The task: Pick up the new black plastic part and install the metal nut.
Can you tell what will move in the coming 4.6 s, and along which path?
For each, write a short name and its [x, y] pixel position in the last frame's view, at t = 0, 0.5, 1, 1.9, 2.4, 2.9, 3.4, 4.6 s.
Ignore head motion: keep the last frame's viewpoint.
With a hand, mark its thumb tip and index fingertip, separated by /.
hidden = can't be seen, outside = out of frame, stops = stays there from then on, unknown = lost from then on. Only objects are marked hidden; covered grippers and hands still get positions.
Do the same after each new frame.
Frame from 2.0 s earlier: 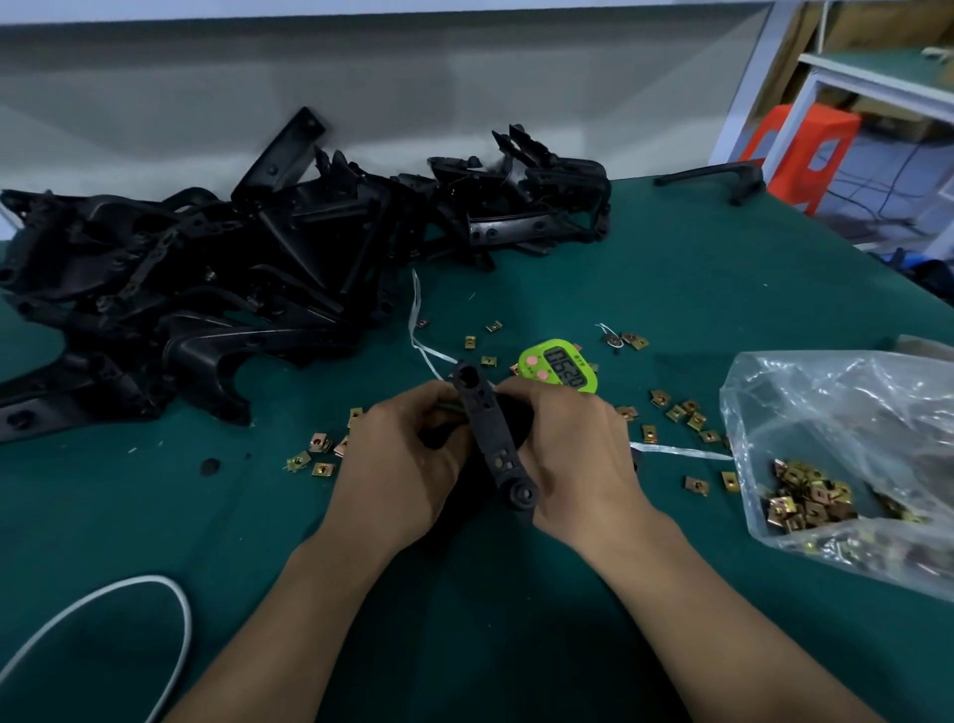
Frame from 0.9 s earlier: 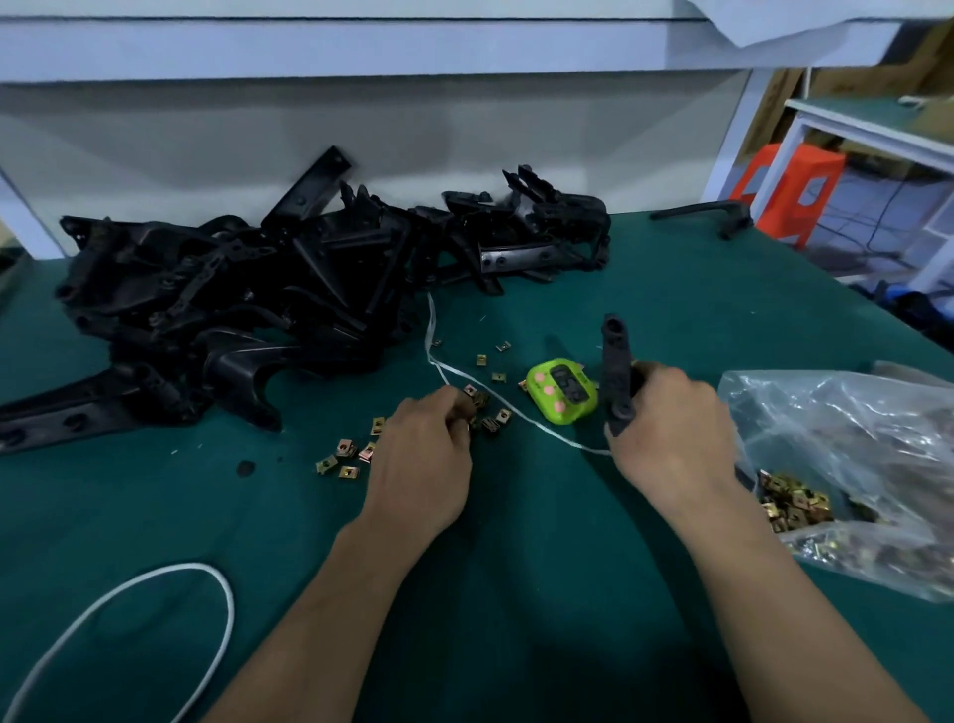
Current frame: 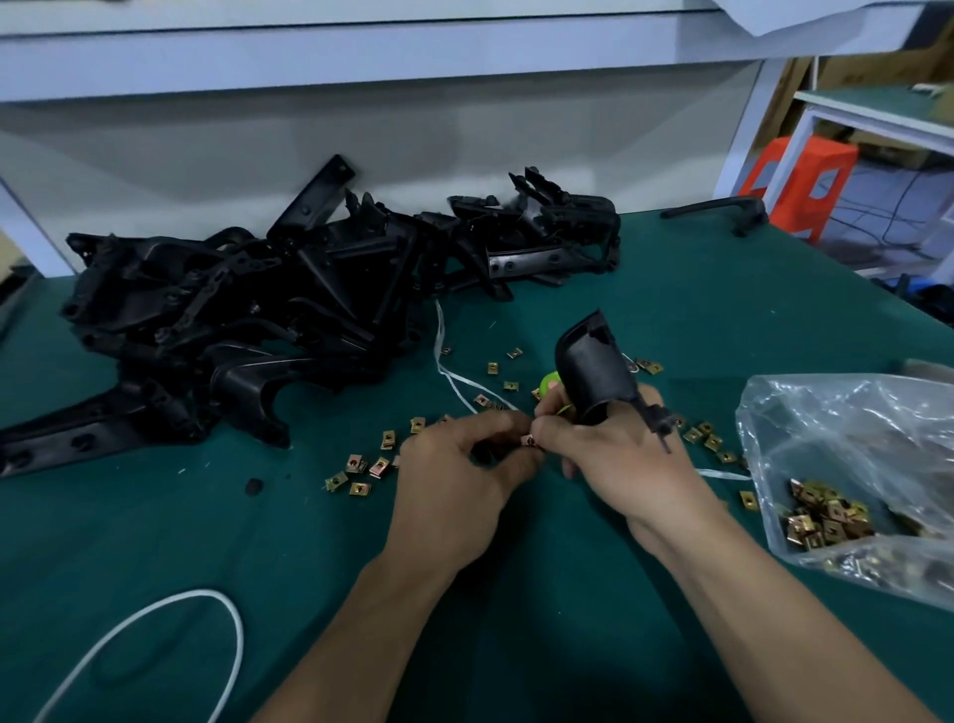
black plastic bracket: [599, 373] [620, 371] [589, 381] [520, 444] [511, 450] [509, 450] [511, 451] [503, 447]
brass clip nut: [528, 440] [540, 440] [521, 439] [445, 445] [459, 445] [458, 449] [458, 452] [448, 454]
left hand: [538, 454]/[541, 435] [550, 454]/[543, 434] [531, 446]/[526, 422] [446, 454]/[447, 434] [460, 461]/[459, 437] [461, 464]/[458, 444] [464, 466]/[460, 448] [468, 465]/[446, 411]
right hand: [536, 427]/[540, 426] [542, 422]/[554, 416] [527, 447]/[536, 438] [547, 442]/[529, 427] [536, 442]/[523, 430] [557, 451]/[535, 444] [556, 446]/[534, 442] [518, 461]/[492, 393]

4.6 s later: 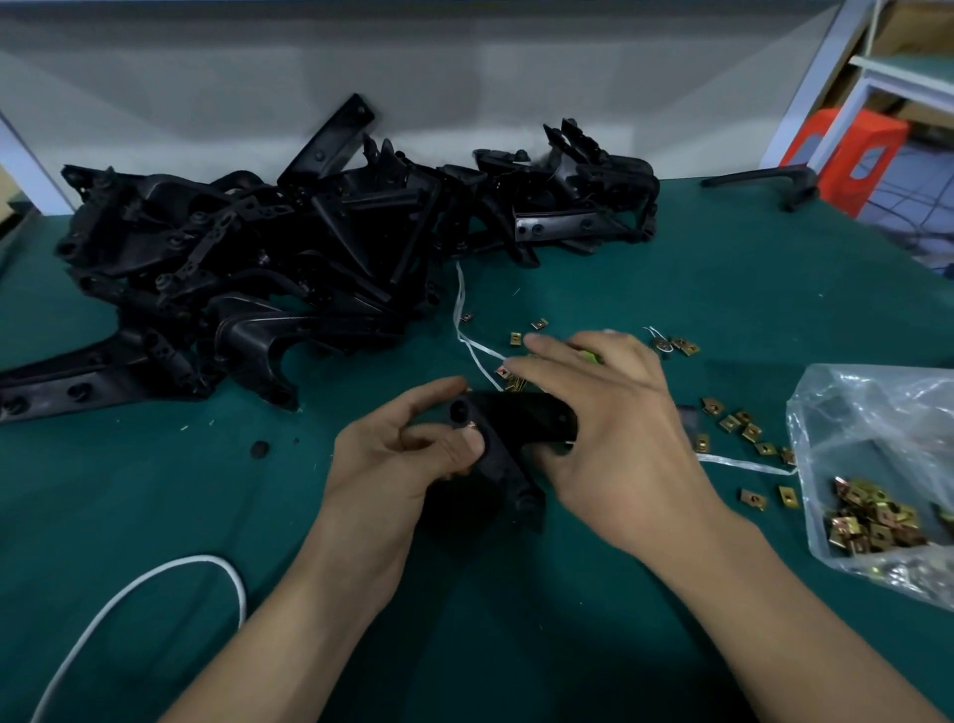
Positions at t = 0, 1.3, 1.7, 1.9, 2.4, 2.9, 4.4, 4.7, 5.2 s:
black plastic bracket: [529, 425] [584, 408] [672, 369] [706, 362] [682, 370] [630, 388] [596, 397] [577, 405] [565, 409]
brass clip nut: [470, 429] [527, 473] [601, 409] [610, 403] [591, 405] [539, 427] [510, 442] [501, 451] [481, 437]
brass clip nut: hidden hidden [580, 439] [582, 441] [589, 468] [600, 505] [554, 489] [550, 475] [545, 451]
left hand: [492, 443]/[469, 382] [542, 480]/[541, 463] [534, 473]/[517, 438] [584, 485]/[581, 440] [564, 429]/[567, 438] [609, 516]/[611, 524] [582, 494]/[563, 522] [579, 494]/[576, 502] [577, 498]/[557, 465]
right hand: [542, 440]/[519, 366] [523, 380]/[536, 408] [627, 323]/[650, 373] [660, 321]/[664, 377] [650, 321]/[641, 371] [608, 332]/[577, 379] [541, 370]/[539, 384] [535, 377]/[538, 394] [508, 383]/[505, 401]

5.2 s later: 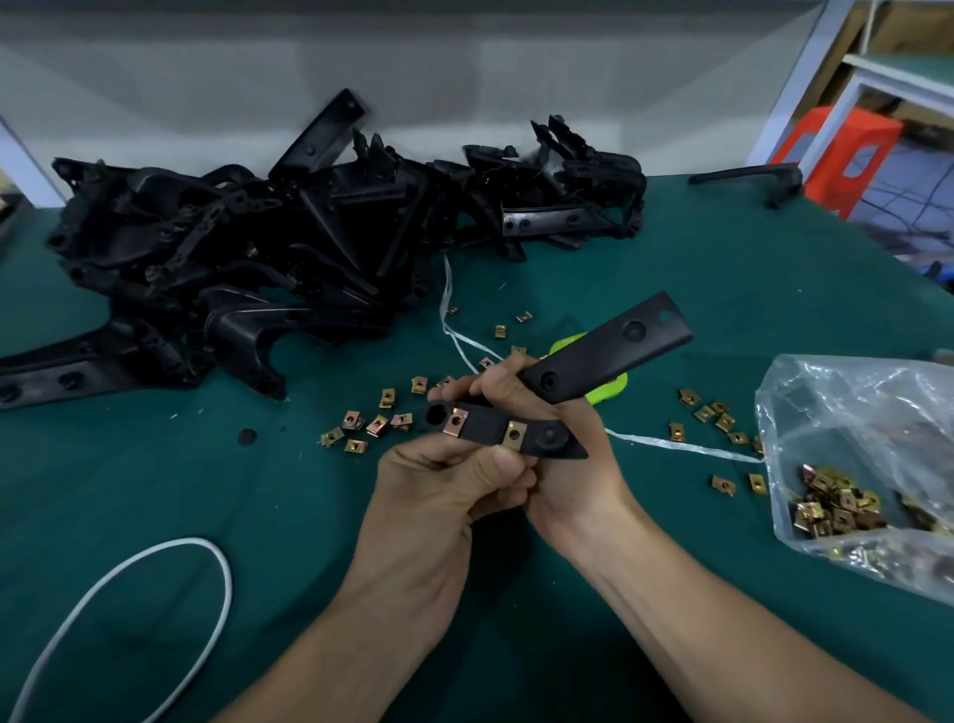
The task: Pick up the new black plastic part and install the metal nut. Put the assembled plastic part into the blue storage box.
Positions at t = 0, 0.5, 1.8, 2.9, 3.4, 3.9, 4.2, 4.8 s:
black plastic bracket: [537, 395] [555, 387] outside hidden hidden hidden hidden hidden
black plastic bracket: [368, 227] [368, 227] [368, 227] [368, 227] [374, 227] [489, 229] [498, 348] [439, 448]
brass clip nut: [456, 422] [481, 412] hidden hidden hidden hidden hidden hidden
interlocked brass clip nuts: hidden hidden hidden hidden hidden [367, 375] [343, 346] [381, 370]
left hand: [543, 478]/[527, 448] [500, 416]/[517, 430] outside [357, 324]/[392, 318] [399, 391]/[407, 380] [378, 379]/[382, 362] [355, 348]/[363, 338] [393, 378]/[395, 366]
right hand: [484, 371]/[481, 388] [519, 366]/[507, 353] outside [518, 307]/[508, 280] [388, 273]/[428, 220] [538, 253]/[547, 193] [541, 333]/[517, 306] [478, 368]/[467, 355]

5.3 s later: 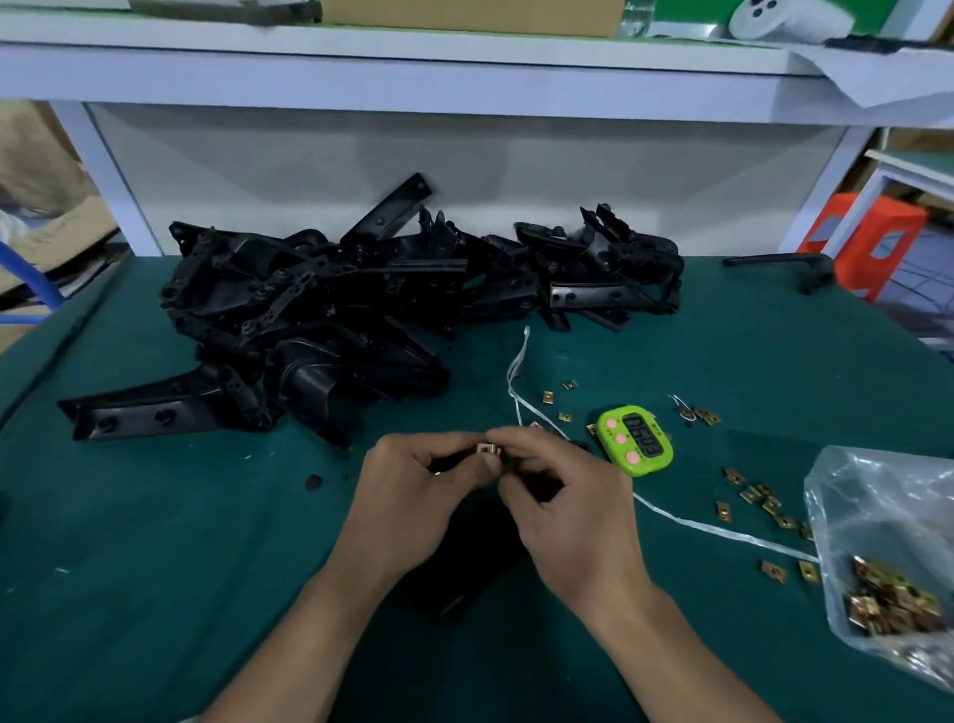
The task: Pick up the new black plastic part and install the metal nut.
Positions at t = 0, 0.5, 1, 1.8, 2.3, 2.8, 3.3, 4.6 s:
interlocked brass clip nuts: [486, 449] [484, 456] [494, 458] [504, 469] [504, 486] [498, 490] [504, 482] [501, 469]
left hand: [494, 456]/[509, 439] [496, 469]/[487, 446] [493, 471]/[497, 447] [508, 479]/[509, 478] [500, 503]/[489, 508] [490, 510]/[491, 488] [520, 488]/[489, 492] [512, 468]/[477, 524]
right hand: [501, 474]/[481, 434] [501, 470]/[494, 448] [501, 469]/[491, 449] [504, 466]/[503, 465] [517, 492]/[500, 486] [504, 494]/[492, 487] [498, 485]/[498, 490] [483, 488]/[491, 490]

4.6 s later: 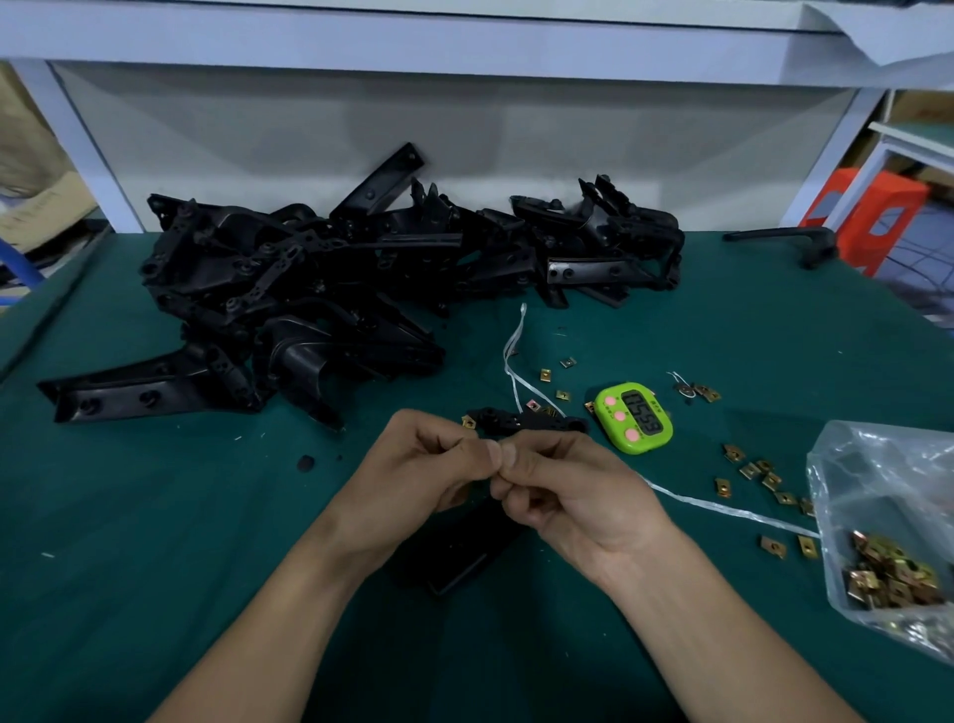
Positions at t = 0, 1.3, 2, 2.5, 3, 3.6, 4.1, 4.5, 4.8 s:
black plastic bracket: [480, 526] [554, 465] [723, 401] [689, 413] [613, 395] [596, 434] [574, 456] [565, 463] [558, 464]
interlocked brass clip nuts: [498, 447] [449, 440] hidden hidden hidden hidden hidden hidden hidden
brass clip nut: hidden hidden [464, 450] [490, 458] [535, 430] [496, 456] [507, 435] [515, 443] [516, 449]
left hand: [509, 446]/[473, 503] [454, 445]/[453, 434] [473, 462]/[489, 441] [497, 465]/[500, 436] [525, 464]/[535, 415] [486, 436]/[490, 433] [506, 430]/[515, 433] [509, 447]/[513, 432] [512, 451]/[519, 439]
right hand: [480, 466]/[487, 468] [563, 470]/[590, 435] [724, 433]/[722, 429] [690, 455]/[697, 449] [558, 432]/[554, 415] [584, 456]/[587, 441] [579, 470]/[581, 451] [592, 474]/[585, 452] [598, 477]/[575, 450]

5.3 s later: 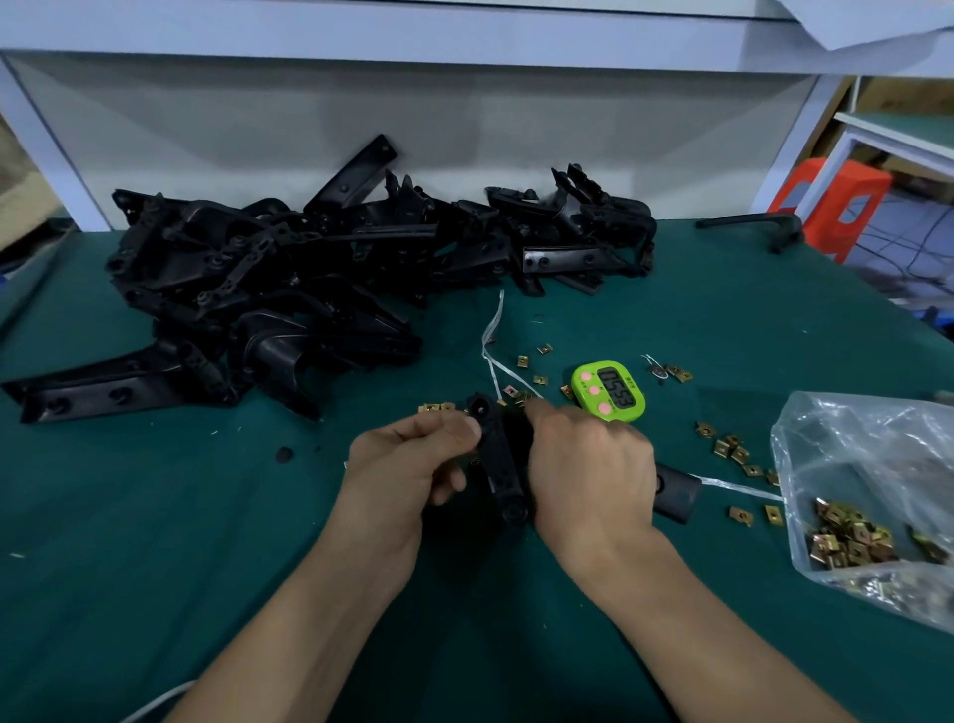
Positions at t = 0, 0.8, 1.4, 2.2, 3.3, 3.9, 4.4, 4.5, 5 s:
black plastic bracket: [514, 450] [525, 473] [552, 443] [544, 442] [538, 446] [518, 458] [529, 467] [531, 462] [526, 430]
brass clip nut: [498, 433] [514, 442] [531, 412] [526, 413] [513, 423] [489, 444] [509, 436] [516, 428] [503, 409]
brass clip nut: hidden hidden hidden [486, 423] [524, 477] [523, 490] [541, 493] [541, 485] hidden
left hand: [477, 429]/[476, 429] [524, 440]/[525, 408] [526, 355]/[544, 344] [482, 443]/[492, 405] [532, 498]/[524, 462] [542, 518]/[532, 460] [578, 532]/[536, 454] [581, 523]/[528, 466] [515, 450]/[512, 475]
right hand: [578, 493]/[551, 462] [496, 489]/[493, 448] [562, 467]/[564, 439] [560, 459]/[555, 436] [573, 430]/[560, 422] [545, 520]/[544, 473] [518, 481]/[518, 449] [526, 484]/[529, 450] [544, 442]/[551, 427]

